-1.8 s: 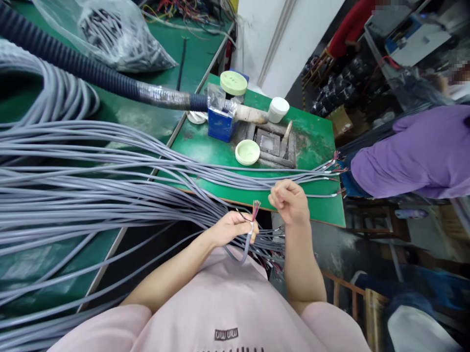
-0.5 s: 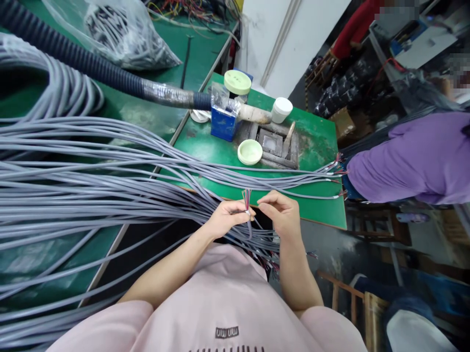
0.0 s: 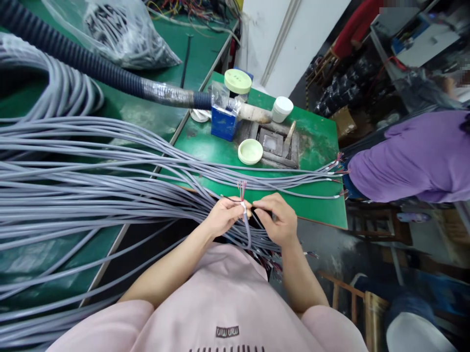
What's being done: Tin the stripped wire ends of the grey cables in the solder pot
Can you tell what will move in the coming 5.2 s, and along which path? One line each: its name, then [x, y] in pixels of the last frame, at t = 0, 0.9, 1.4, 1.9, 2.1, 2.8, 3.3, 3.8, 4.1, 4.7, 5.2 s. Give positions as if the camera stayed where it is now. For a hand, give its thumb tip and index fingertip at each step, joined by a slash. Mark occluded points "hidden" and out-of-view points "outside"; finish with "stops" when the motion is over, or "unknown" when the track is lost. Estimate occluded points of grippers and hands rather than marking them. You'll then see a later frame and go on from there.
grey cable with stripped wire ends: [248, 233] [339, 155] [288, 160] [281, 161] [282, 161] [307, 152] [297, 146] [290, 146] [317, 143] [279, 234] [274, 234]
left hand: [245, 208]/[248, 208] [251, 205]/[255, 202] [241, 195]/[246, 192] [240, 196]/[246, 192] [240, 195]/[246, 192] [241, 193]/[245, 190] [241, 193]/[245, 191] [240, 194]/[245, 191] [243, 194]/[246, 192] [264, 214]/[267, 220] [265, 216]/[266, 216]
right hand: [259, 210]/[252, 206] [321, 138]/[311, 130] [266, 143]/[261, 141] [258, 145]/[255, 144] [259, 145]/[256, 144] [292, 135]/[288, 131] [289, 129]/[286, 129] [284, 128]/[282, 129] [304, 128]/[301, 125] [275, 226]/[266, 220] [263, 229]/[259, 225]

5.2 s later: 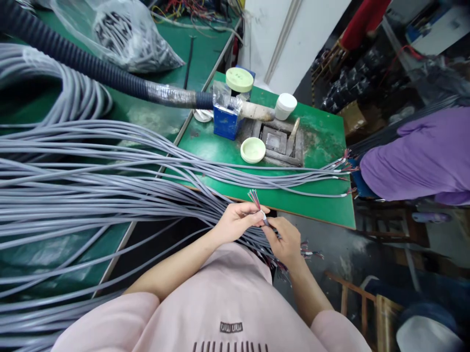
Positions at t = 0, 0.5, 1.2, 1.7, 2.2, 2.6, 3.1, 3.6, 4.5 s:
grey cable with stripped wire ends: [276, 233] [277, 233] [274, 232] [268, 235] [264, 234] [265, 235] [264, 235] [273, 239] [261, 169]
grey cable with stripped wire ends: [323, 196] [323, 196] [323, 196] [323, 196] [323, 196] [323, 196] [323, 196] [323, 196] [328, 209]
left hand: [267, 214]/[268, 214] [266, 218]/[266, 222] [262, 213]/[260, 221] [263, 211]/[258, 222] [258, 206]/[255, 220] [257, 205]/[257, 219] [261, 208]/[254, 223] [266, 212]/[261, 230] [274, 213]/[275, 208]
right hand: [265, 227]/[261, 224] [267, 228]/[262, 222] [265, 227]/[261, 223] [263, 230]/[260, 226] [261, 231]/[258, 228] [261, 231]/[259, 230] [260, 231]/[257, 231] [267, 237]/[263, 237] [326, 215]/[316, 200]

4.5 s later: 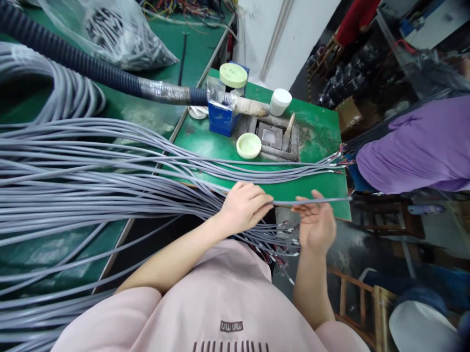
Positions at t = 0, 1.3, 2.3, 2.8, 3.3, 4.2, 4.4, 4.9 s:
grey cable with stripped wire ends: [323, 200] [265, 229] [265, 229] [267, 235] [268, 233] [264, 218] [263, 222] [266, 217]
left hand: [270, 206]/[271, 201] [255, 202]/[252, 198] [257, 198]/[253, 198] [262, 212]/[258, 216] [267, 209]/[262, 209] [265, 204]/[259, 207] [264, 204]/[258, 207] [263, 200]/[256, 204]
right hand: [321, 207]/[311, 193] [260, 227]/[260, 243] [255, 224]/[261, 237] [266, 217]/[254, 217] [264, 209]/[262, 210] [261, 207]/[263, 204] [266, 205]/[268, 209] [264, 202]/[264, 203]

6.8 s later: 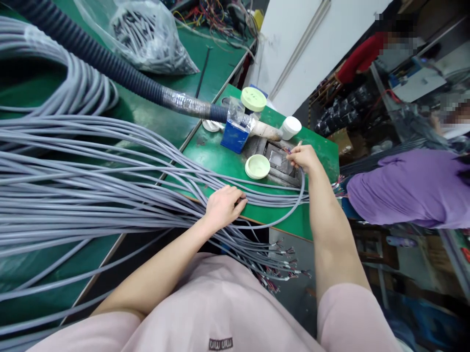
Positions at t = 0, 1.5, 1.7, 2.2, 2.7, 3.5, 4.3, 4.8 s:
grey cable with stripped wire ends: [303, 186] [299, 183] [302, 183] [308, 190] [311, 201] [318, 220] [316, 232] [291, 241]
left hand: [246, 199]/[244, 200] [247, 200]/[244, 199] [247, 200]/[244, 200] [246, 201]/[244, 200] [247, 201]/[247, 201] [318, 187]/[316, 183] [312, 203]/[311, 194] [286, 207]/[279, 208]
right hand: [286, 159]/[289, 157] [283, 160]/[286, 158] [286, 158]/[291, 156] [297, 162]/[296, 158] [308, 171]/[305, 160] [320, 188]/[324, 176] [312, 203]/[315, 187] [285, 223]/[278, 211]

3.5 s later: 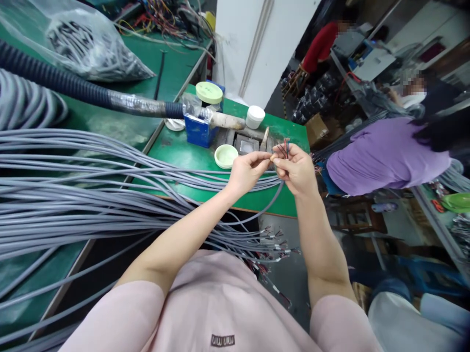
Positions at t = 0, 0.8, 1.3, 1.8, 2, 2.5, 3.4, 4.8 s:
grey cable with stripped wire ends: [279, 191] [277, 200] [256, 213] [251, 223] [243, 227] [240, 236] [238, 234] [252, 162]
left hand: [273, 161]/[274, 158] [269, 175]/[268, 168] [244, 183]/[242, 186] [239, 202]/[238, 193] [242, 207]/[243, 206] [243, 219]/[243, 217] [231, 204]/[235, 206] [205, 192]/[207, 189]
right hand: [273, 160]/[276, 149] [266, 174]/[271, 161] [248, 198]/[243, 190] [244, 209]/[247, 194] [238, 215]/[242, 197] [236, 208]/[235, 207] [241, 222]/[229, 216] [226, 146]/[224, 148]

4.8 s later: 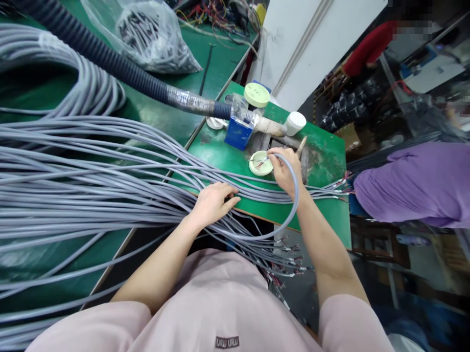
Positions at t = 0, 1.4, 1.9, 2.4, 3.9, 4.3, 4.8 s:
grey cable with stripped wire ends: [294, 176] [310, 160] [329, 175] [272, 249] stops
left hand: [239, 198]/[239, 194] [239, 198]/[240, 193] [241, 197]/[241, 193] [270, 219]/[275, 221] [263, 221]/[260, 224] [262, 217]/[262, 215] [266, 215]/[261, 215]
right hand: [269, 155]/[265, 155] [300, 142]/[295, 144] [310, 156]/[303, 151] [278, 242]/[270, 237] [271, 250]/[266, 264] [269, 248]/[265, 263] [265, 246]/[264, 256]

